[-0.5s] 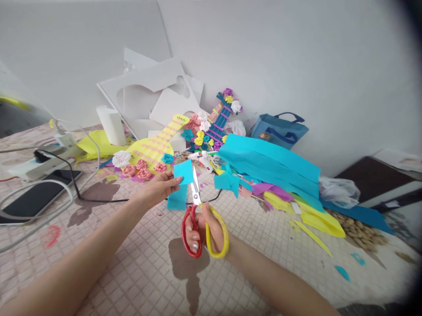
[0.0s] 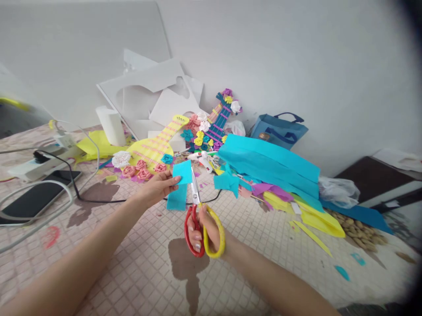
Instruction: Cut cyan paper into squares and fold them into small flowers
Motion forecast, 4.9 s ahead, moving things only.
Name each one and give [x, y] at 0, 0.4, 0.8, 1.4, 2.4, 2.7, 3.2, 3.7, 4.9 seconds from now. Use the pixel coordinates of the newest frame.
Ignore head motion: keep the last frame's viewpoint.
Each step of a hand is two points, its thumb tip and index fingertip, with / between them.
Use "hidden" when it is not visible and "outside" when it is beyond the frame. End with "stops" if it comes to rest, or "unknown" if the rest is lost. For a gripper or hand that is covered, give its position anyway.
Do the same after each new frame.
scissors with red and yellow handles: [200, 213] [201, 213] [202, 211] [202, 210] [205, 206] [213, 200] [212, 206] [215, 202] [229, 190]
small cyan paper square: [183, 172] [186, 176] [186, 177] [185, 177] [187, 180] [184, 180] [223, 170] [228, 182] hidden
cyan paper rectangle: [177, 198] [177, 198] [177, 198] [177, 198] [177, 198] [177, 198] [177, 198] [177, 198] [189, 195]
left hand: [182, 180]/[180, 176] [186, 183]/[185, 179] [186, 184]/[187, 179] [185, 184]/[185, 179] [186, 186]/[186, 183] [184, 182]/[181, 181] [225, 174]/[218, 174] [205, 162]/[202, 161] [189, 186]/[187, 182]
right hand: [207, 204]/[192, 229] [208, 199]/[190, 229] [207, 199]/[192, 225] [208, 200]/[193, 224] [210, 195]/[199, 219] [200, 199]/[208, 207] [210, 208]/[216, 199] [213, 205]/[219, 197] [202, 192]/[195, 195]

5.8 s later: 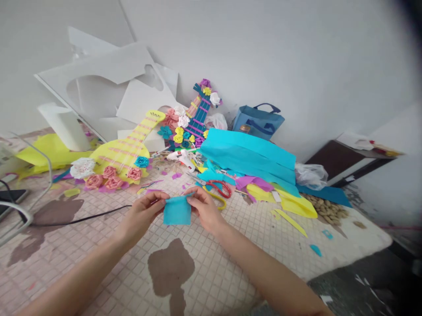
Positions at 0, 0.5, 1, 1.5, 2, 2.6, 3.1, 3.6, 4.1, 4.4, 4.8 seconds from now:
cyan paper rectangle: [177, 211] [175, 212] [175, 212] [175, 217] [173, 221] [168, 217] [175, 214] [176, 216] [178, 212] stops
left hand: [169, 200]/[167, 200] [161, 192]/[167, 196] [172, 205]/[164, 211] [174, 207]/[170, 208] [174, 207]/[170, 212] [168, 203]/[163, 210] [174, 209]/[172, 210] [177, 216]/[169, 216] [173, 207]/[166, 214] [173, 206]/[164, 213] [171, 205]/[166, 209]
right hand: [187, 200]/[188, 196] [189, 202]/[183, 203] [189, 193]/[186, 198] [179, 206]/[183, 208] [176, 208]/[179, 211] [186, 195]/[187, 203] [178, 206]/[184, 208] [178, 204]/[184, 207] [179, 202]/[184, 204] [178, 204]/[185, 207] [178, 204]/[185, 208]

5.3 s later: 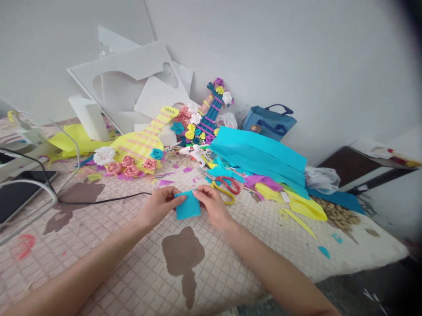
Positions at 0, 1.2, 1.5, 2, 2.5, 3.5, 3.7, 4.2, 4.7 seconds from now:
cyan paper rectangle: [188, 205] [178, 210] [172, 198] [176, 208] [183, 191] [187, 195] [187, 195] [185, 194] [183, 193]
left hand: [188, 197]/[181, 201] [189, 193]/[182, 196] [179, 183]/[173, 189] [185, 190]/[179, 194] [186, 192]/[184, 193] [186, 190]/[177, 199] [186, 189]/[177, 198] [183, 188]/[175, 196] [182, 188]/[175, 196]
right hand: [193, 192]/[197, 197] [184, 203]/[190, 207] [189, 196]/[190, 203] [186, 198]/[185, 201] [191, 192]/[195, 198] [191, 192]/[197, 197] [191, 192]/[197, 198] [188, 198]/[194, 205] [190, 193]/[193, 205]

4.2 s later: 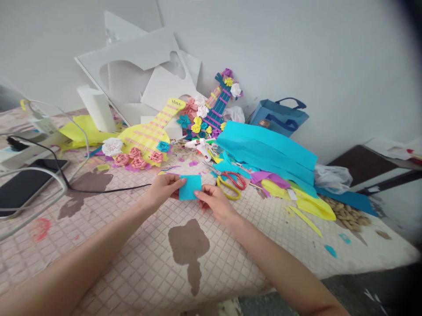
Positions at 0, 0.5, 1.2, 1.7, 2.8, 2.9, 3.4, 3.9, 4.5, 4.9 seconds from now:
cyan paper rectangle: [191, 187] [189, 186] [190, 188] [191, 192] [190, 197] [190, 198] [192, 197] [185, 201] [192, 184] [193, 172]
left hand: [189, 181]/[181, 189] [188, 181]/[181, 189] [189, 182]/[180, 189] [191, 185]/[180, 193] [191, 187]/[182, 191] [192, 188]/[183, 192] [192, 185]/[183, 192] [195, 190]/[192, 189] [191, 185]/[190, 184] [193, 173]/[190, 172]
right hand: [194, 192]/[200, 199] [197, 186]/[199, 198] [199, 186]/[201, 192] [203, 183]/[203, 187] [197, 186]/[201, 193] [199, 184]/[202, 191] [201, 182]/[203, 191] [189, 199]/[197, 202] [201, 185]/[204, 188] [224, 186]/[231, 179]

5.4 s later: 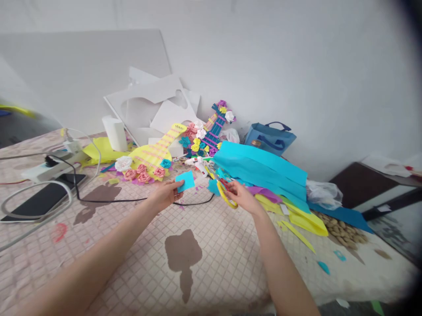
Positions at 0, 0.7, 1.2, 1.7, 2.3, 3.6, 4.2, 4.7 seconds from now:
scissors with red and yellow handles: [223, 190] [191, 210] [189, 213] [190, 212] [189, 212] [191, 211] stops
cyan paper rectangle: [182, 179] [171, 171] [171, 171] [172, 171] [171, 170] [176, 174] stops
right hand: [222, 193]/[225, 190] [201, 203]/[178, 223] [200, 204]/[177, 228] [200, 204]/[177, 227] [200, 204]/[177, 228] [202, 201]/[177, 224] [205, 199]/[186, 224] [205, 200]/[189, 225]

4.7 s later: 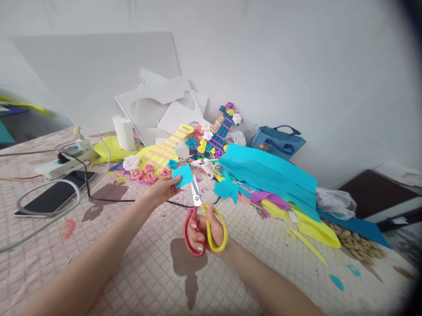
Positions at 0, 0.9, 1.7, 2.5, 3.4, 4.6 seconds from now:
scissors with red and yellow handles: [200, 213] [201, 213] [201, 214] [203, 212] [204, 211] [216, 204]
right hand: [213, 203]/[196, 228] [212, 204]/[193, 228] [212, 205]/[194, 229] [214, 204]/[197, 226] [212, 203]/[198, 224] [212, 206]/[220, 202]

